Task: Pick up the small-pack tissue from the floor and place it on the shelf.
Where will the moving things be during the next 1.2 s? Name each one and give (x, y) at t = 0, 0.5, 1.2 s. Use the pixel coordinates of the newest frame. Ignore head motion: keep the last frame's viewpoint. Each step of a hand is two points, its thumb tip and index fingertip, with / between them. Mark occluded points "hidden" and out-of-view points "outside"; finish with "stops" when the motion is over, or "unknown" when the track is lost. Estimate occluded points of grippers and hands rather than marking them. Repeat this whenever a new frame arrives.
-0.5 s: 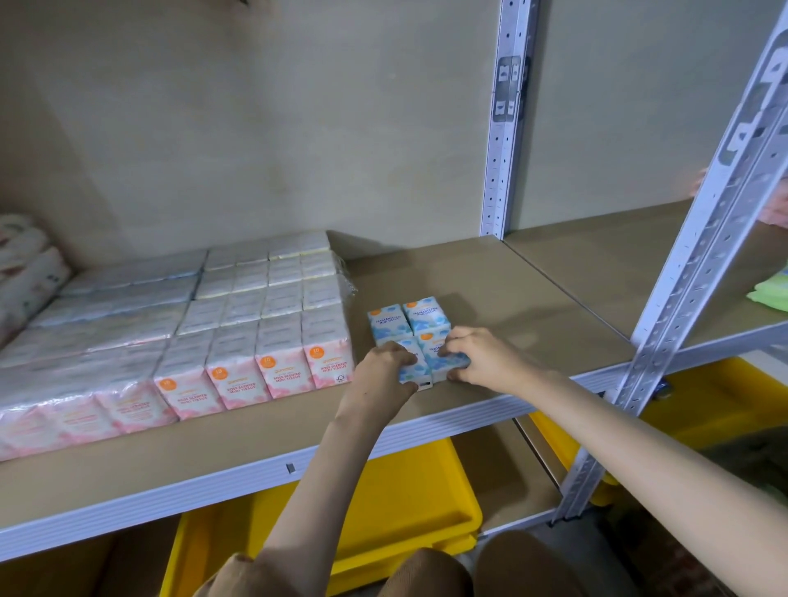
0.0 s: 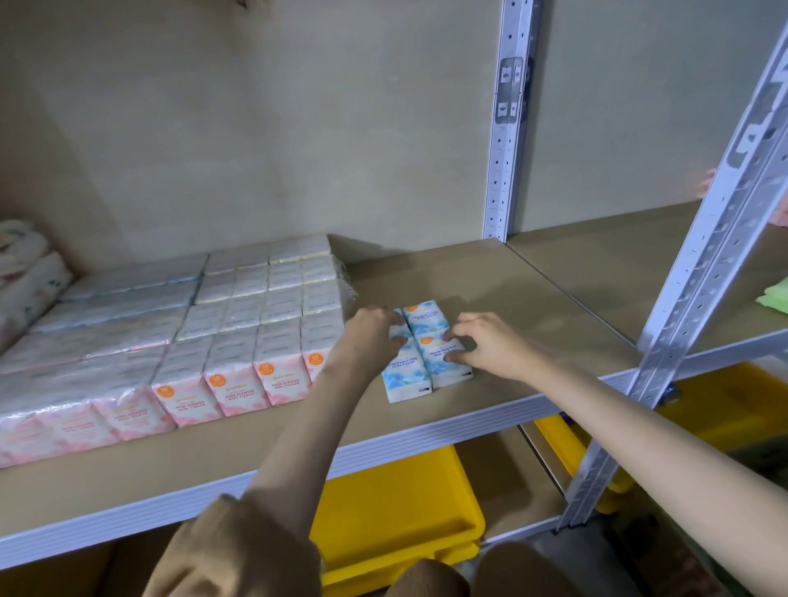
left hand: (399, 331)/(401, 314) (396, 325)/(392, 309) (414, 373)/(404, 350)
right hand: (443, 353)/(442, 334) (432, 317)/(432, 307) (439, 360)/(438, 340)

